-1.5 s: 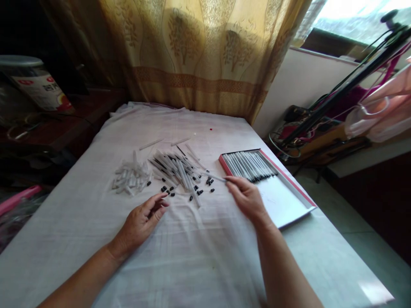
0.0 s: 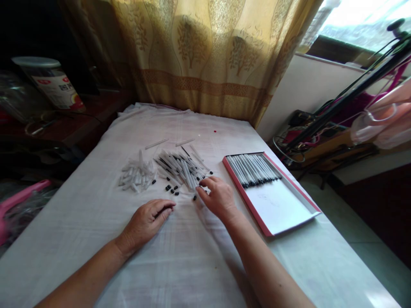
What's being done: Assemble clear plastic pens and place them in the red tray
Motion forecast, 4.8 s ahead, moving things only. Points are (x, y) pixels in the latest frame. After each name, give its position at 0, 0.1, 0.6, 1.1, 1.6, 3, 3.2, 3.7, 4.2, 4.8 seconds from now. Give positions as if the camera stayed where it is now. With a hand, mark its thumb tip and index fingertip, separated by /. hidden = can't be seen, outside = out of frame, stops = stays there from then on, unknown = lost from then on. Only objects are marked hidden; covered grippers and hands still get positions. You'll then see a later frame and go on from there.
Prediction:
clear plastic pen barrel: hidden hidden (198, 188) (176, 198) (162, 193) (169, 193) (169, 194) (166, 193) (176, 197) (177, 200)
thin black ink refill: hidden hidden hidden hidden (194, 172) (201, 180) (193, 186) hidden hidden hidden
left hand: (171, 209)/(176, 206) (171, 210)/(176, 206) (169, 210)/(175, 205) (161, 204)/(165, 198) (157, 199)/(159, 194) (159, 200)/(161, 195) (160, 201)/(162, 196) (160, 201)/(162, 196) (161, 203)/(164, 199) (163, 205)/(166, 201)
right hand: (200, 186)/(200, 186) (192, 192)/(195, 190) (204, 184)/(203, 187) (194, 192)/(189, 195) (202, 176)/(203, 174) (225, 171)/(222, 175) (216, 173)/(213, 177) (201, 195)/(197, 195) (197, 197)/(194, 197) (193, 201)/(191, 197)

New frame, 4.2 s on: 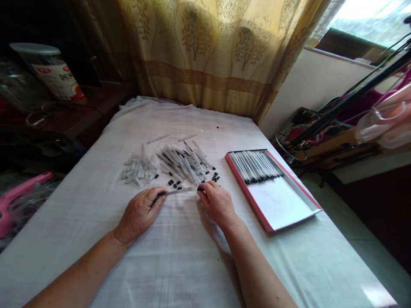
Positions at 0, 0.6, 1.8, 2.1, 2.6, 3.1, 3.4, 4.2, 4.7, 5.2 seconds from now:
small black pen end plug: (198, 188) (196, 193) (196, 196) (197, 197) hidden hidden hidden hidden hidden hidden
right hand: (200, 192)/(197, 191) (196, 195)/(194, 192) (197, 194)/(195, 200) (198, 191)/(197, 204) (198, 195)/(195, 195) (197, 196)/(195, 195) (199, 195)/(197, 194) stops

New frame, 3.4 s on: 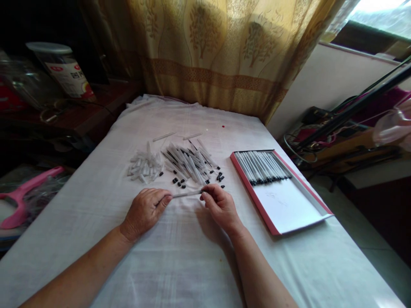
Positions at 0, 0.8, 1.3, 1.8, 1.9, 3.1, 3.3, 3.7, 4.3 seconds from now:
clear plastic pen barrel: (184, 194) (183, 194) (184, 195) (183, 196) (183, 195) (196, 191) (198, 188) (196, 191) (188, 195)
clear pen cap: hidden hidden hidden hidden hidden (150, 169) (159, 177) (167, 184) (173, 192)
left hand: (172, 199)/(172, 196) (173, 199)/(172, 196) (172, 198)/(172, 199) (174, 200)/(172, 198) (174, 199)/(171, 197) (157, 177)/(155, 175) (163, 180)/(163, 177) (171, 185)/(167, 182) (177, 191)/(172, 190)
right hand: (203, 194)/(201, 193) (203, 193)/(202, 192) (204, 192)/(203, 191) (203, 192)/(203, 193) (203, 192)/(203, 194) (211, 195)/(207, 193) (213, 194)/(209, 191) (213, 196)/(207, 195) (205, 201)/(199, 199)

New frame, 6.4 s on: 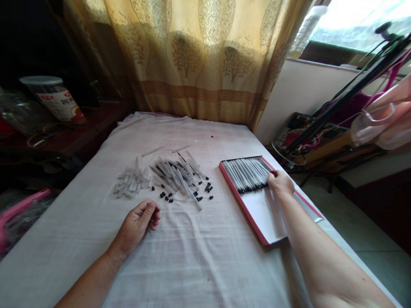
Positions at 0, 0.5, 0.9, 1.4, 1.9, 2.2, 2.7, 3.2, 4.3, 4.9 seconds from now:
clear plastic pen barrel: (194, 199) (194, 199) (194, 199) (202, 193) (178, 207) (167, 201) (167, 200) (163, 199) (172, 208) (169, 207)
thin black ink refill: hidden hidden hidden hidden hidden (195, 175) (200, 188) (199, 194) (173, 207) hidden
left hand: (157, 204)/(159, 212) (159, 204)/(159, 212) (157, 206)/(159, 213) (159, 208)/(160, 217) (161, 216)/(166, 210) (156, 211)/(160, 205) (153, 208)/(157, 202) (149, 204)/(152, 200) (163, 218)/(165, 214) (159, 214)/(161, 210)
right hand: (269, 174)/(268, 173) (264, 170)/(262, 168) (202, 182)/(202, 185) (209, 203)/(209, 204) (195, 197)/(191, 196) (205, 183)/(205, 183) (217, 186)/(217, 185) (220, 191)/(219, 189) (189, 207)/(184, 197) (212, 199)/(209, 197)

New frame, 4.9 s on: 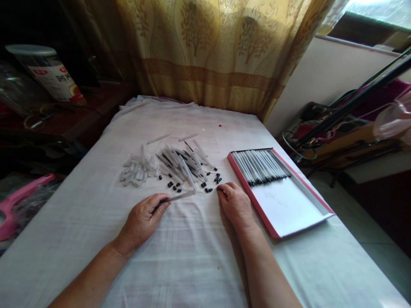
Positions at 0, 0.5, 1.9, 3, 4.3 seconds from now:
small black pen end plug: (219, 188) (206, 196) (199, 201) (200, 199) hidden
right hand: (221, 190)/(217, 188) (207, 194)/(207, 195) (201, 198)/(198, 206) (202, 202)/(199, 198) (200, 201)/(198, 199)

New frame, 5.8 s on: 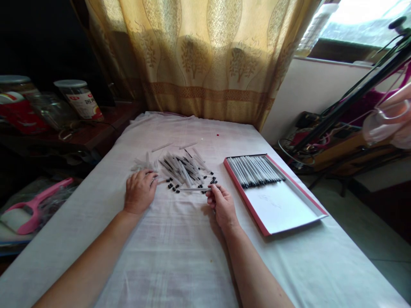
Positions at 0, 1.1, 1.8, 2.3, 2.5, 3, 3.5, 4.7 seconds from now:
clear plastic pen barrel: (193, 190) (185, 200) (182, 205) (212, 180) (261, 159) (272, 162) (271, 164) hidden
clear pen cap: (161, 181) (170, 198) hidden hidden hidden hidden hidden hidden
left hand: (157, 180)/(159, 178) (169, 202)/(172, 198) (171, 206)/(175, 204) (168, 200)/(170, 189) (170, 203)/(173, 194) (171, 202)/(174, 198) (171, 203)/(174, 199) (171, 204)/(176, 201)
right hand: (211, 184)/(209, 188) (198, 202)/(195, 201) (193, 208)/(189, 212) (222, 186)/(219, 184) (267, 168)/(266, 167) (276, 167)/(276, 167) (275, 170)/(273, 169) (214, 178)/(212, 179)

